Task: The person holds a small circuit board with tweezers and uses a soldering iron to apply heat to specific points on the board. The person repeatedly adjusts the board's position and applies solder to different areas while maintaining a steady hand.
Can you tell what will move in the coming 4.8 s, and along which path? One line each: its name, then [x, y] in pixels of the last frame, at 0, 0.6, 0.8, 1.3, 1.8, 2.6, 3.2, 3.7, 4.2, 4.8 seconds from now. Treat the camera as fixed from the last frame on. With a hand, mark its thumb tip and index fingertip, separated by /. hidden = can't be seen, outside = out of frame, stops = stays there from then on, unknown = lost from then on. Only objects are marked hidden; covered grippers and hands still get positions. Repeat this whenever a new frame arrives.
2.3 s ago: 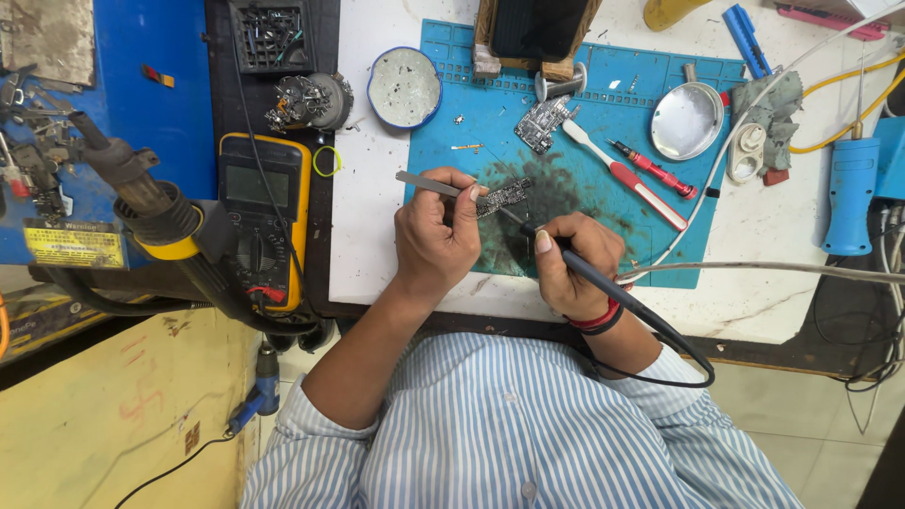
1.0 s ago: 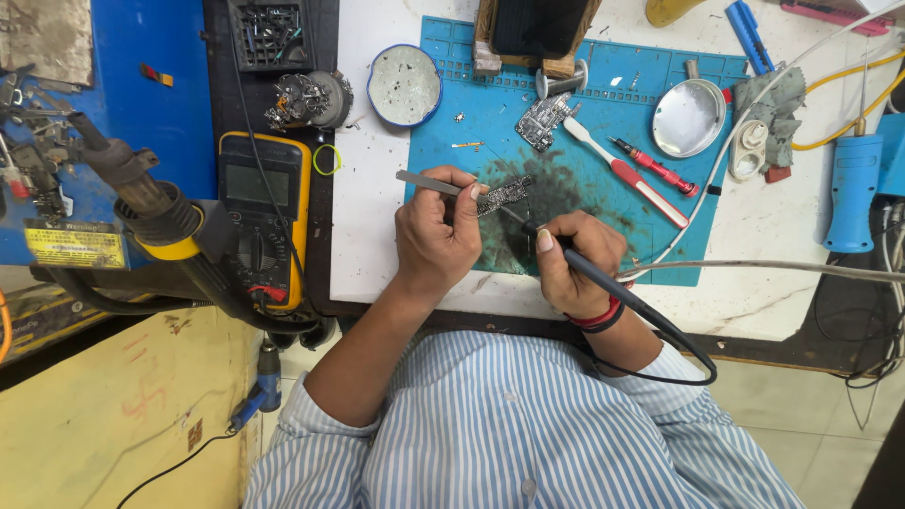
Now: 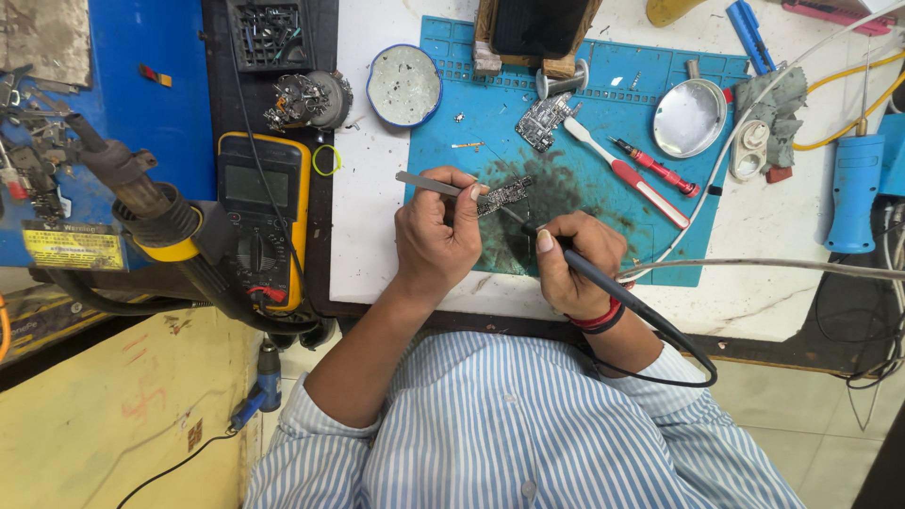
metal tweezers: [438, 187] [438, 185] [439, 186] [438, 185] [438, 186] [438, 185] [425, 179] [423, 172] [432, 179] [444, 184]
black soldering iron: [578, 262] [578, 262] [578, 262] [578, 262] [578, 263] [579, 262] [575, 249] [570, 241] [544, 244] [598, 244]
left hand: [474, 185]/[464, 179] [474, 185]/[464, 178] [473, 185]/[465, 179] [473, 185]/[465, 178] [473, 185]/[464, 178] [474, 185]/[465, 178] [460, 174]/[449, 168] [457, 170]/[448, 163] [466, 177]/[456, 171] [477, 182]/[470, 177]
right hand: [544, 230]/[551, 238] [544, 230]/[550, 236] [544, 230]/[551, 238] [543, 229]/[550, 237] [544, 229]/[550, 236] [544, 230]/[550, 236] [545, 218]/[555, 210] [538, 205]/[551, 195] [511, 222]/[524, 195] [570, 211]/[568, 214]

